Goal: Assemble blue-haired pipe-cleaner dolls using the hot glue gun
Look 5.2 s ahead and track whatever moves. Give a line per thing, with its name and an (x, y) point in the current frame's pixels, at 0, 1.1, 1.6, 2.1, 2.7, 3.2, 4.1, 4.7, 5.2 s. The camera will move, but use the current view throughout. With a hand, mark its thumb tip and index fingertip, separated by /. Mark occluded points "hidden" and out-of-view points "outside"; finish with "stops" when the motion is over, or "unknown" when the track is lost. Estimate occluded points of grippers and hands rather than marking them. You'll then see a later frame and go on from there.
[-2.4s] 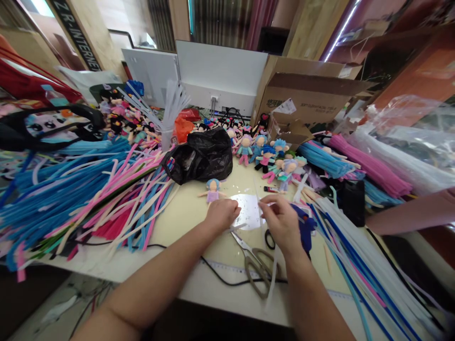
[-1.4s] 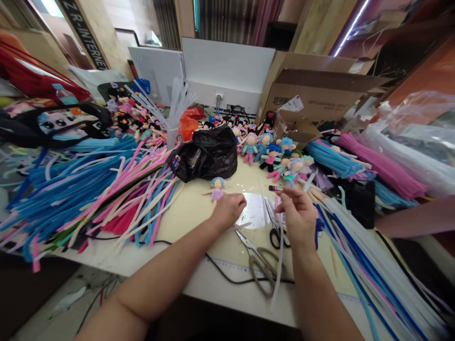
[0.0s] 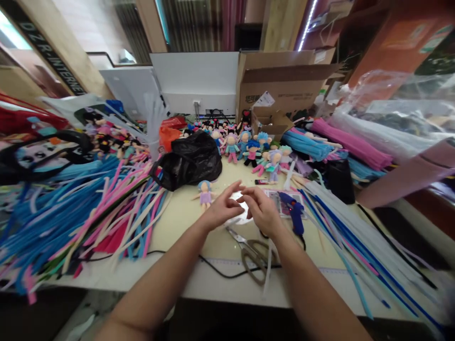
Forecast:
blue-haired doll in lilac dress: (205, 196) (205, 196) (205, 198) (225, 194) (232, 196) stops
left hand: (244, 210)/(243, 186) (237, 183)/(246, 163) (200, 196)/(196, 198) (216, 189)/(212, 191) (234, 193)/(233, 189) (233, 194)/(234, 194) (233, 195)/(231, 196) stops
right hand: (245, 196)/(242, 194) (245, 199)/(241, 194) (243, 201)/(239, 196) (233, 200)/(229, 203) (237, 199)/(233, 197) (236, 199)/(237, 202) (240, 194)/(236, 202) (238, 203)/(236, 207) (240, 206)/(237, 208)

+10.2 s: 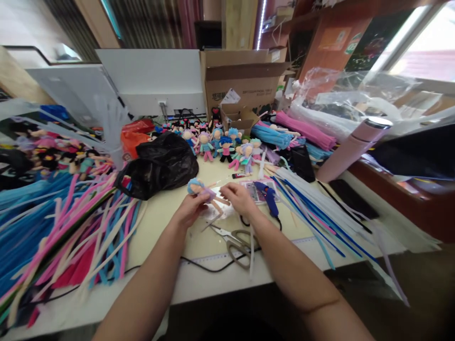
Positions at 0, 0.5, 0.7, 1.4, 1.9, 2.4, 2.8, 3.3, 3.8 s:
white pipe cleaner: (252, 242) (252, 242) (252, 242) (276, 232) (291, 251) (402, 294) (335, 210) (325, 206) (292, 239)
right hand: (222, 188)/(222, 195) (236, 205)/(232, 202) (252, 217)/(251, 216) (269, 226)/(266, 218) (283, 243)/(279, 233) (378, 273)/(366, 257) (345, 219)/(343, 215) (339, 212)/(338, 214) (289, 257)/(294, 255)

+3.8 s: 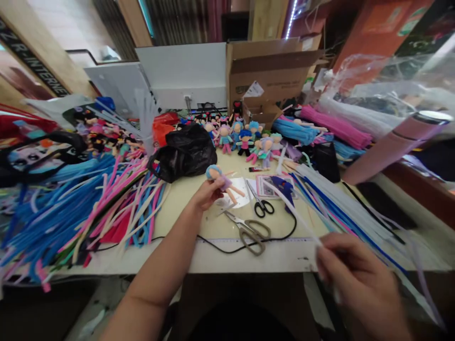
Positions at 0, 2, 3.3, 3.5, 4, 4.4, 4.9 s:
blue-haired doll in lilac dress: (223, 182) (202, 172) (218, 177) (217, 177) (213, 175) stops
white pipe cleaner: (306, 226) (126, 218) (252, 225) (251, 225) (253, 220) stops
left hand: (226, 179)/(227, 179) (211, 177)/(210, 171) (226, 184)/(224, 181) (227, 183)/(224, 180) (222, 180)/(219, 178) stops
right hand: (302, 245)/(306, 245) (153, 224)/(139, 220) (234, 186)/(231, 190) (233, 186)/(232, 189) (233, 189)/(235, 189) (234, 189)/(233, 185) (233, 189)/(233, 190)

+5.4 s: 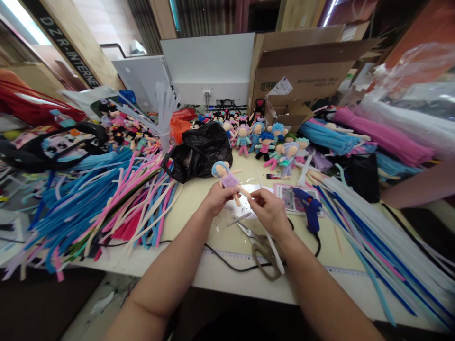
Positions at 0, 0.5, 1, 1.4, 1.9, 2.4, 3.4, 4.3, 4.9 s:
blue-haired doll in lilac dress: (229, 181) (220, 175) (226, 179) (228, 179) (232, 182) (233, 182) (231, 182) (228, 180) (232, 181)
white pipe cleaner: (271, 242) (249, 241) (339, 209) (388, 191) hidden hidden hidden hidden hidden
dark blue pipe cleaner: hidden hidden hidden hidden hidden hidden (401, 256) (274, 248) (270, 246)
left hand: (240, 188)/(237, 184) (232, 178)/(229, 180) (235, 182)/(232, 183) (239, 184)/(237, 183) (243, 193)/(242, 184) (242, 193)/(242, 179) (240, 194)/(239, 185) (235, 194)/(237, 184) (240, 193)/(238, 187)
right hand: (250, 200)/(249, 198) (257, 251)/(260, 248) unknown

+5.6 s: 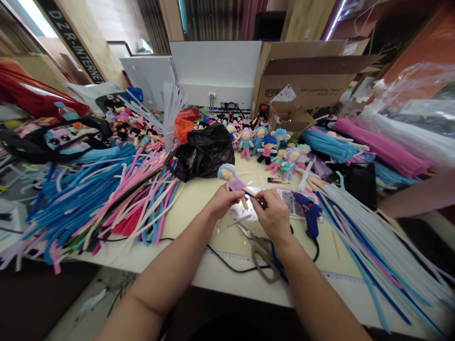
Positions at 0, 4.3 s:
right hand: (254, 198)/(255, 202) (173, 207)/(165, 211)

